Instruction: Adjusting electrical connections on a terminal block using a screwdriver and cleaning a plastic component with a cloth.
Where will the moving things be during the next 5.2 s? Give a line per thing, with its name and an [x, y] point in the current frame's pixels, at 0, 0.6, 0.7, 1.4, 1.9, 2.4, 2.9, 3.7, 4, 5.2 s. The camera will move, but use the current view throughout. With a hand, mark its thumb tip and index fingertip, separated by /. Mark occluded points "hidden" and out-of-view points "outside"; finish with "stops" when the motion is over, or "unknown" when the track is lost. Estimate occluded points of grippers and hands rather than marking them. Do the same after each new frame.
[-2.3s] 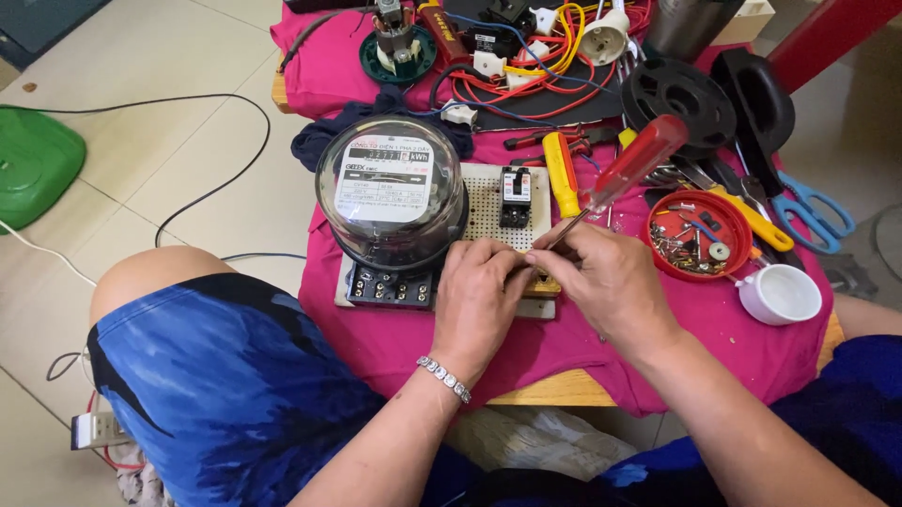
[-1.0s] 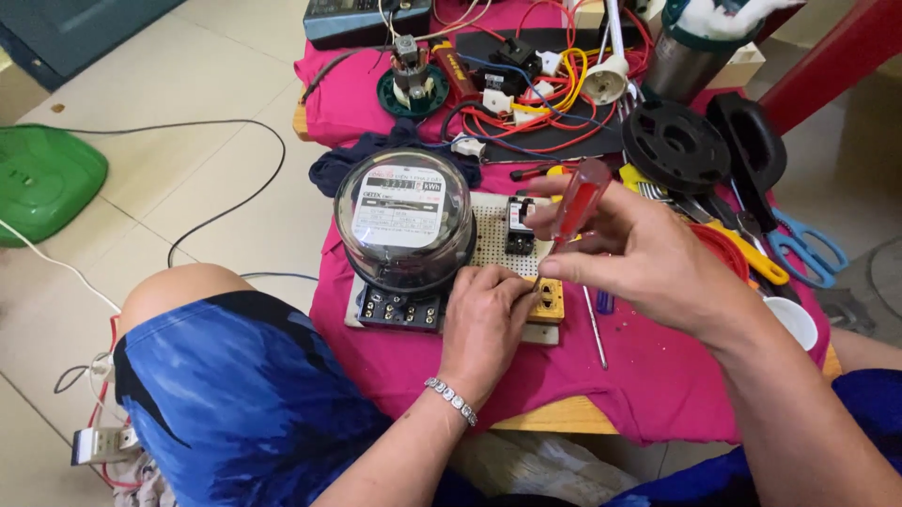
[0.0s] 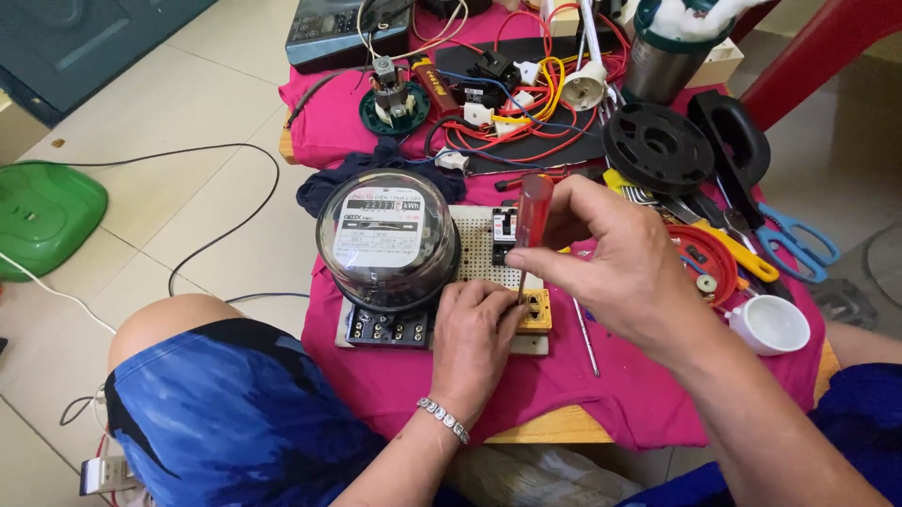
red-handled screwdriver: [530, 234] [563, 222] [551, 231] [543, 244] [527, 238] [540, 255] [535, 245] [532, 238] [538, 235] [525, 243]
right hand: [522, 265]/[532, 231] [526, 243]/[548, 200] [512, 262]/[542, 233] [517, 271]/[523, 250] [520, 272]/[524, 235] [529, 290]/[504, 252] [536, 282]/[506, 234] [529, 270]/[507, 234] [518, 268]/[521, 222] [528, 275]/[499, 225]

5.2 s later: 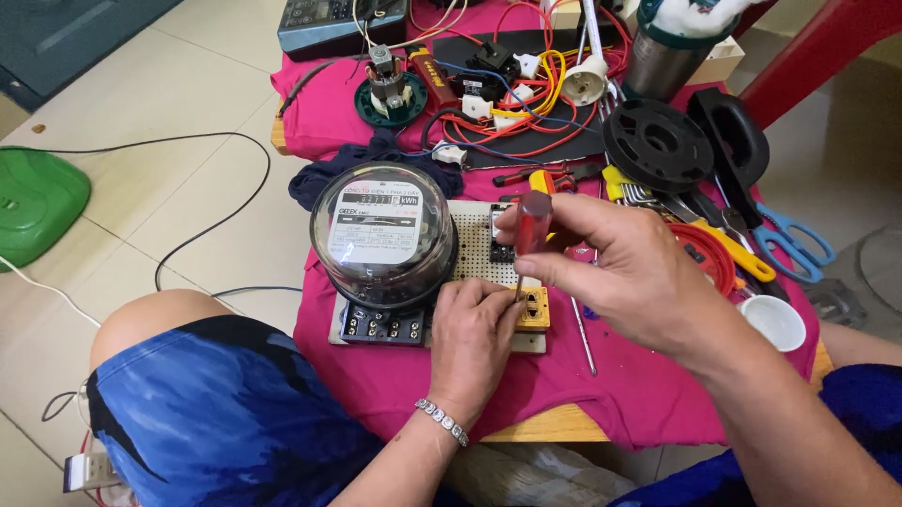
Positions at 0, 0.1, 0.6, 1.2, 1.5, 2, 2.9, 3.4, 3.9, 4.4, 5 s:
red-handled screwdriver: [530, 238] [542, 232] [522, 242] [539, 225] [535, 225] [573, 193] [538, 202] [501, 210] [496, 212] [504, 211] [502, 222]
left hand: [519, 306]/[517, 298] [519, 307]/[517, 296] [518, 308]/[516, 298] [516, 307]/[514, 297] [516, 309]/[514, 298] [495, 319]/[477, 281] [488, 325]/[473, 289] [494, 314]/[478, 272] [491, 298]/[491, 290] [491, 299]/[492, 282] [490, 302]/[489, 278]
right hand: [533, 271]/[504, 219] [529, 260]/[518, 223] [533, 271]/[506, 239] [529, 255]/[508, 206] [522, 258]/[519, 218] [552, 223]/[544, 204] [514, 230]/[508, 209] [480, 250]/[477, 210] [499, 241]/[473, 186] [510, 248]/[492, 211] [483, 258]/[481, 223]

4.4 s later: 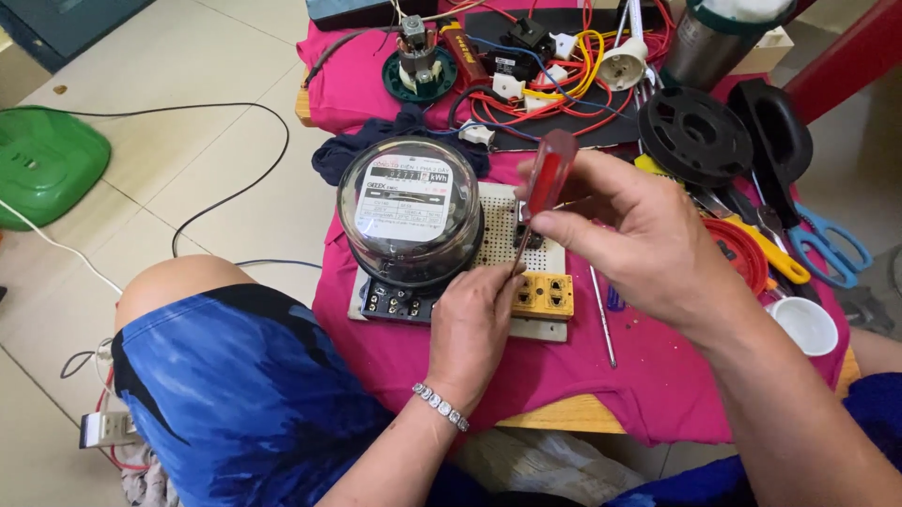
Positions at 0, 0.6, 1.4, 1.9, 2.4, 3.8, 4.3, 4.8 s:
red-handled screwdriver: [543, 192] [544, 202] [539, 197] [569, 206] [563, 210] [553, 208] [553, 206] [550, 235]
right hand: [547, 231]/[530, 191] [517, 239]/[517, 204] [530, 234]/[500, 177] [533, 240]/[502, 173] [516, 237]/[511, 204] [521, 243]/[509, 204] [524, 241]/[504, 199] [523, 257]/[483, 197]

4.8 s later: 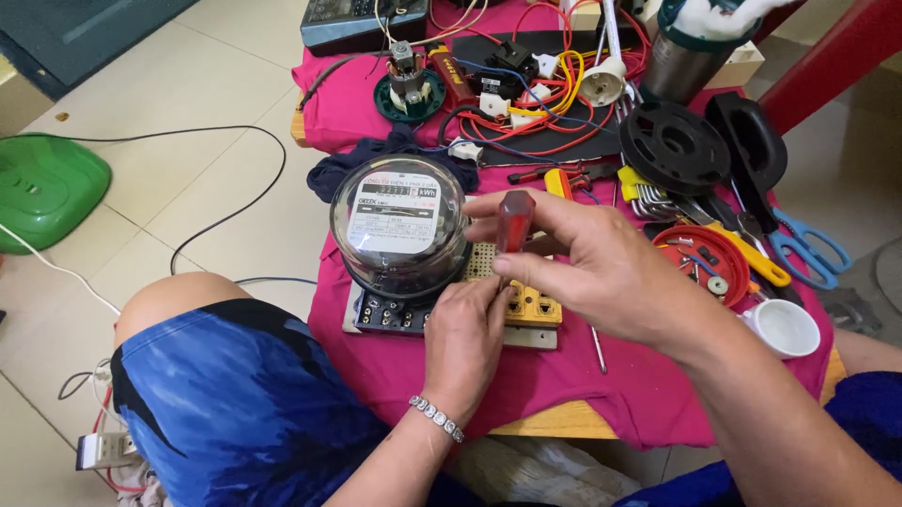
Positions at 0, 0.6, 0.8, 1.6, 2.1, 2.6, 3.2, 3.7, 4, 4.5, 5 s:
red-handled screwdriver: [512, 237] [504, 228] [506, 225] [672, 196] [628, 246] [602, 263] stops
board with electric meter, breaker and yellow socket block: [454, 266] [454, 266] [454, 266] [454, 266] [454, 266] [454, 266] [454, 266] [451, 270] [456, 267] [459, 279] [416, 191]
left hand: [508, 296]/[505, 290] [504, 294]/[502, 287] [503, 302]/[505, 286] [508, 319]/[498, 282] [530, 342]/[497, 284] [533, 339]/[535, 272] [545, 333]/[537, 265] [335, 243]/[356, 263] [345, 231]/[360, 254] [342, 250]/[364, 266] [296, 186]/[329, 190]
right hand: [507, 265]/[468, 208] [500, 257]/[483, 230] [497, 254]/[489, 229] [641, 213]/[632, 173] [638, 292]/[600, 279] [623, 303]/[594, 299] [566, 277]/[557, 265] [543, 269]/[563, 265] [539, 269]/[564, 268] [546, 283]/[569, 275] [516, 198]/[526, 183]

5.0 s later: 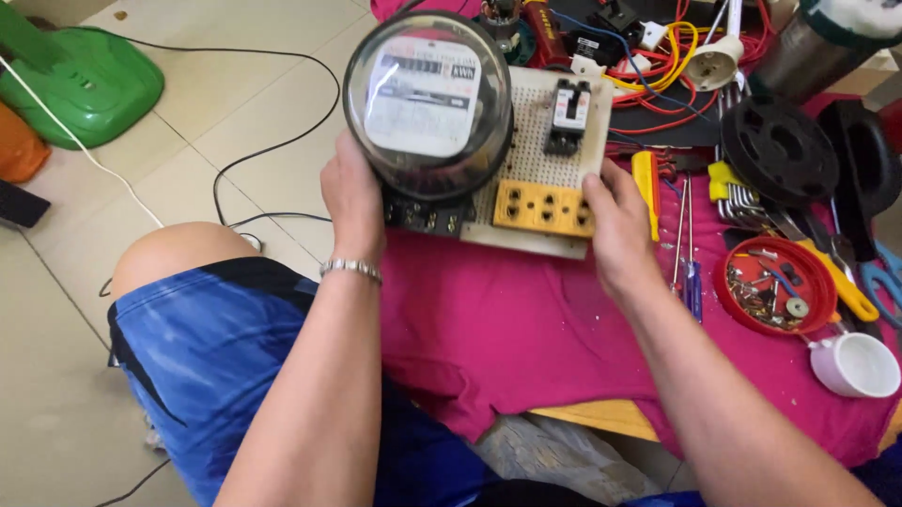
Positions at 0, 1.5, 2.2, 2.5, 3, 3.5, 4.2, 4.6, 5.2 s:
board with electric meter, breaker and yellow socket block: [485, 155] [471, 135] [465, 141] [464, 136] [463, 134] [462, 138] [467, 150] stops
left hand: [350, 131]/[381, 142] [390, 197]/[368, 159] [417, 200]/[360, 161] [383, 152]/[358, 155] [386, 148]/[357, 151] [393, 149]/[358, 151] [536, 289]/[500, 237] [532, 284]/[503, 234] [545, 274]/[543, 269]
right hand: [588, 178]/[598, 163] [546, 212]/[588, 170] [537, 277]/[554, 225] [532, 278]/[544, 238] [531, 280]/[542, 243] [532, 279]/[540, 245] [545, 286]/[540, 255] [558, 311]/[560, 277] [577, 315]/[575, 304]

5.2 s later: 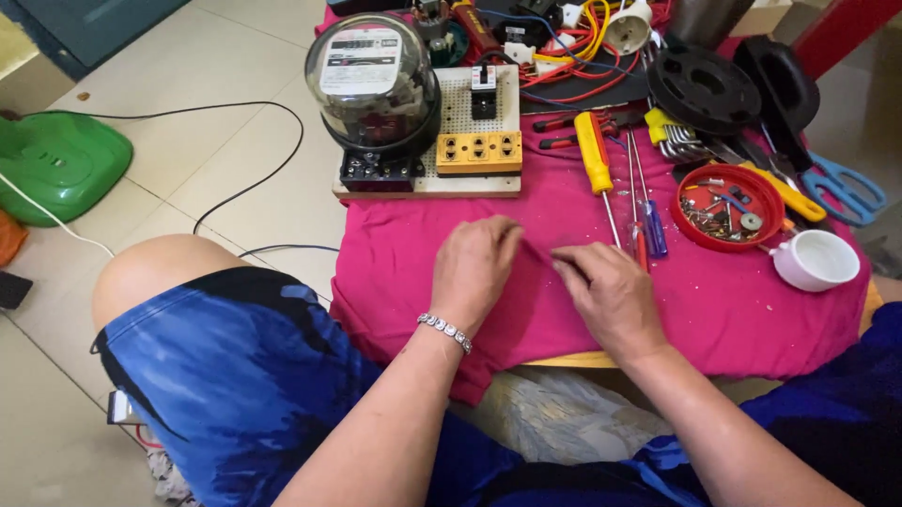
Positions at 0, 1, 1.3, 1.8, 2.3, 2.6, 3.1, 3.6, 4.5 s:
round black plastic base plate: [703, 92] [710, 88] [725, 65] [629, 189] [557, 244] [565, 242] [568, 259] [563, 240] [554, 255]
left hand: [519, 232]/[518, 231] [541, 239]/[548, 212] [535, 231]/[540, 204] [512, 208]/[504, 185] [502, 220]/[508, 231] [514, 218]/[507, 216] [516, 231]/[504, 225] [500, 215]/[499, 212] [492, 216]/[492, 219]
right hand: [556, 267]/[552, 257] [654, 154]/[669, 117] [722, 131]/[717, 85] [703, 185]/[714, 143] [630, 226]/[625, 209] [618, 240]/[616, 220] [636, 217]/[634, 201] [629, 211]/[612, 204] [624, 216]/[618, 204]

